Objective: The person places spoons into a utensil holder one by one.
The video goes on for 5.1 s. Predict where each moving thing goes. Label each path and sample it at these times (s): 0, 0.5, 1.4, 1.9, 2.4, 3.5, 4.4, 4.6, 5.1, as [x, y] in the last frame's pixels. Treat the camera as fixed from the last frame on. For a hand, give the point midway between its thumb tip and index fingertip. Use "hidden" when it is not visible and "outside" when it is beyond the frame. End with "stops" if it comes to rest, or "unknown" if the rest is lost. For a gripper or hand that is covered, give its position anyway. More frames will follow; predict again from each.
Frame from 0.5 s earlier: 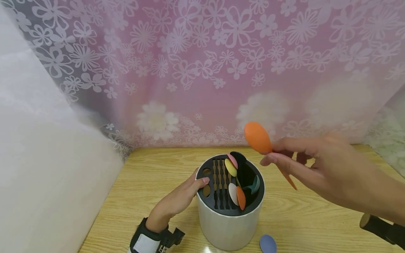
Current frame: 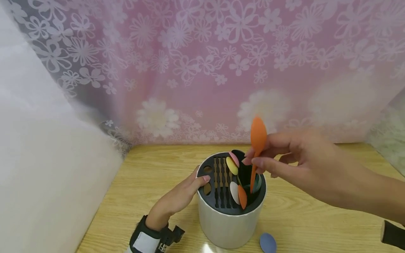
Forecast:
orange plastic spoon: [258, 137] [249, 176] [250, 171] stops
blue plastic spoon: [268, 243] [268, 243] [268, 243] [268, 243] hidden [284, 192] [289, 178] [293, 172] [274, 161]
right hand: [254, 163] [255, 193] [270, 197] [301, 251] unknown

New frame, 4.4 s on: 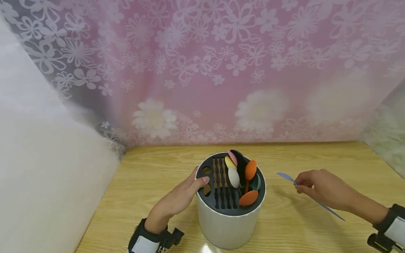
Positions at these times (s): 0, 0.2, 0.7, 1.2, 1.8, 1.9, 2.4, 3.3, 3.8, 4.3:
orange plastic spoon: [251, 171] [251, 171] [251, 171] [251, 171] [251, 171] [251, 171] [251, 171] [246, 168] [256, 147] hidden
blue plastic spoon: [287, 177] [291, 172] [272, 161] [244, 145] [243, 171] [252, 185] [252, 185] [253, 167] [261, 146] hidden
white utensil holder with black slotted top: [229, 207] [229, 207] [229, 207] [229, 207] [229, 207] [229, 207] [229, 207] [231, 207] [240, 180] hidden

